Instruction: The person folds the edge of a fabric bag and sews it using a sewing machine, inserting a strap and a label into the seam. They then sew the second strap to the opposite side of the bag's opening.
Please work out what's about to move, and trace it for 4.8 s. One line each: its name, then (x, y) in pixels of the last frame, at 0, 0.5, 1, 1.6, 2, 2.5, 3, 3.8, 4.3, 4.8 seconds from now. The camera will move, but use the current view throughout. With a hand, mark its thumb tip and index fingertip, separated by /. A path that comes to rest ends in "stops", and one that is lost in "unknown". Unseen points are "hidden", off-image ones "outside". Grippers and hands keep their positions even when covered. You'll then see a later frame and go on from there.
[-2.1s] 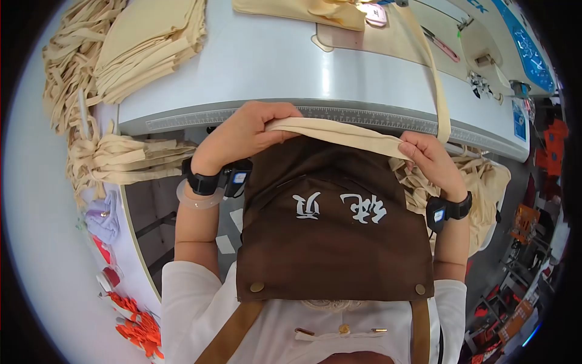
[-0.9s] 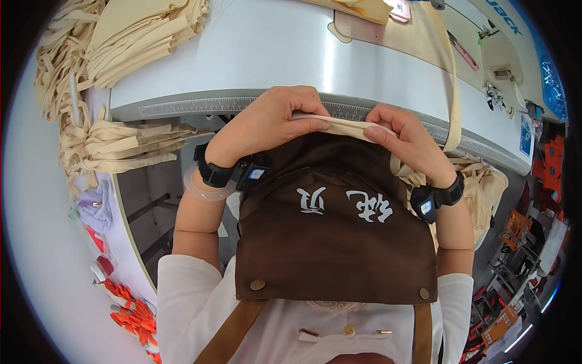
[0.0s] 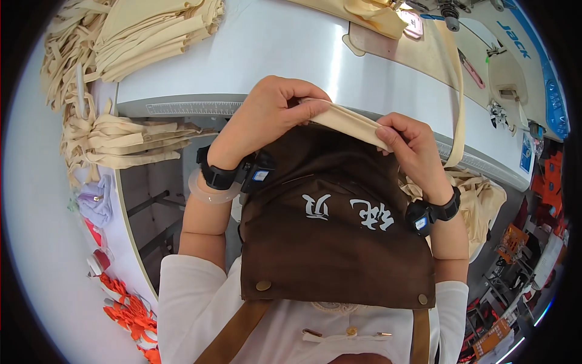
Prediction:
cream fabric strap: (355, 126) (359, 131) (370, 123) (375, 128) (377, 129) (378, 126) (379, 128) (369, 128) (358, 133) (345, 145)
left hand: (325, 107)/(325, 107) (335, 112)/(334, 110) (350, 109)/(342, 99) (362, 107)/(361, 102) (361, 110)/(358, 103) (364, 111)/(364, 102) (363, 112)/(359, 109) (360, 112)/(356, 108) (358, 118)/(347, 113) (346, 124)/(324, 108)
right hand: (377, 128)/(374, 135) (368, 129)/(368, 136) (377, 120)/(369, 126) (375, 116)/(380, 103) (371, 109)/(377, 98) (375, 105)/(377, 95) (378, 107)/(382, 99) (372, 115)/(375, 109) (366, 120)/(367, 118) (360, 128)/(360, 128)

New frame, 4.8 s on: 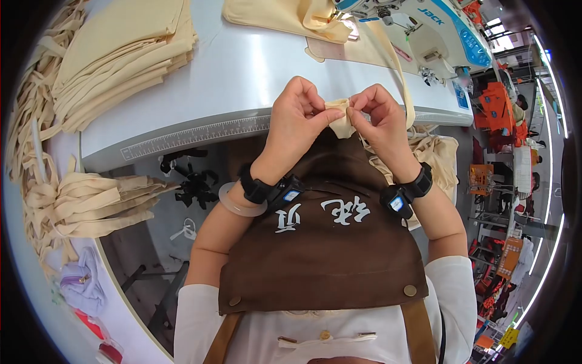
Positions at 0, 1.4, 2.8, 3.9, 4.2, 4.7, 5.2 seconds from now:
cream fabric strap: (342, 126) (389, 122) (385, 83) (387, 76) (379, 72) (376, 76) (382, 78)
cream fabric bag: (284, 15) (284, 15) outside (284, 7) (287, 7) stops
left hand: (336, 110)/(318, 102) (386, 111)/(377, 107) (330, 41)/(332, 38) (334, 59)/(338, 51) (337, 63)/(339, 56) (333, 52)/(337, 45) (328, 54)/(341, 43)
right hand: (350, 108)/(350, 108) (386, 101)/(380, 99) (349, 57)/(340, 55) (356, 37)/(355, 34) (342, 38)/(342, 39) (336, 40)/(338, 43) (352, 47)/(347, 38)

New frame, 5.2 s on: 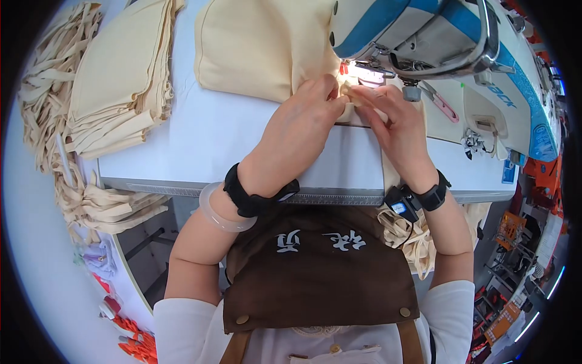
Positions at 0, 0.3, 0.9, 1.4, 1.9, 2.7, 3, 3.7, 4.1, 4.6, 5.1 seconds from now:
cream fabric strap: (389, 166) (391, 162) (393, 158) (394, 157) (387, 154) (391, 151) (390, 153) (390, 150) (391, 150) (392, 146) (393, 136)
cream fabric bag: (262, 49) (268, 44) (274, 53) (275, 53) (276, 52) (273, 52) (277, 52) (273, 46) stops
left hand: (321, 119)/(345, 102) (331, 118)/(342, 102) (327, 120)/(344, 107) (324, 123)/(338, 106) (330, 121)/(346, 96) (316, 119)/(346, 93) (316, 117)/(342, 96) (317, 108)/(341, 90) (318, 110)/(337, 93) (316, 110)/(339, 91) (316, 109)/(343, 86)
right hand: (362, 108)/(357, 91) (362, 102)/(351, 88) (363, 98)/(350, 85) (362, 98)/(351, 89) (363, 87)/(371, 90) (357, 82)/(371, 86) (359, 81)/(372, 78) (354, 82)/(372, 84) (354, 80)/(377, 82) (357, 76)/(376, 81) (353, 76)/(371, 78)

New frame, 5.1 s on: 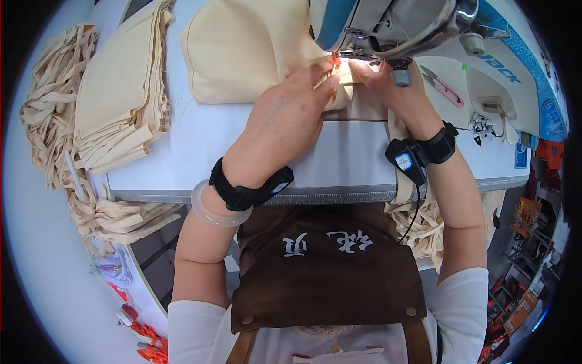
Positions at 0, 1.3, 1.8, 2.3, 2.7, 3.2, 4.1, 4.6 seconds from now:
cream fabric strap: (396, 127) (397, 125) (397, 119) (395, 117) (401, 114) (398, 116) (439, 185) (439, 185)
cream fabric bag: (250, 51) (249, 46) (250, 42) (250, 41) (255, 34) (251, 31) (251, 65) (251, 58)
left hand: (310, 107)/(335, 79) (313, 101)/(329, 80) (311, 101)/(325, 87) (307, 102)/(326, 89) (309, 96)/(331, 85) (307, 88)/(332, 69) (334, 155)/(336, 144) (341, 175)/(355, 149)
right hand: (346, 68)/(367, 69) (345, 64)/(369, 68) (348, 63)/(367, 65) (356, 68)/(367, 69) (361, 60)/(370, 63) (359, 65)/(367, 61) (328, 105)/(335, 99) (304, 96)/(306, 94)

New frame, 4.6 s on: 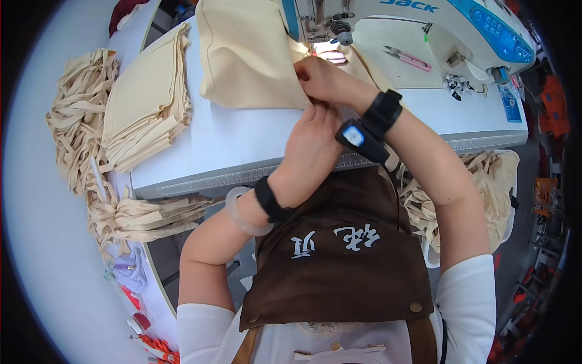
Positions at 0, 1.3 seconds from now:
cream fabric strap: (371, 69) (349, 87)
cream fabric bag: (250, 56) (250, 92)
left hand: (332, 138)/(339, 113) (302, 132)/(304, 98)
right hand: (292, 81)/(295, 82) (370, 87)/(358, 39)

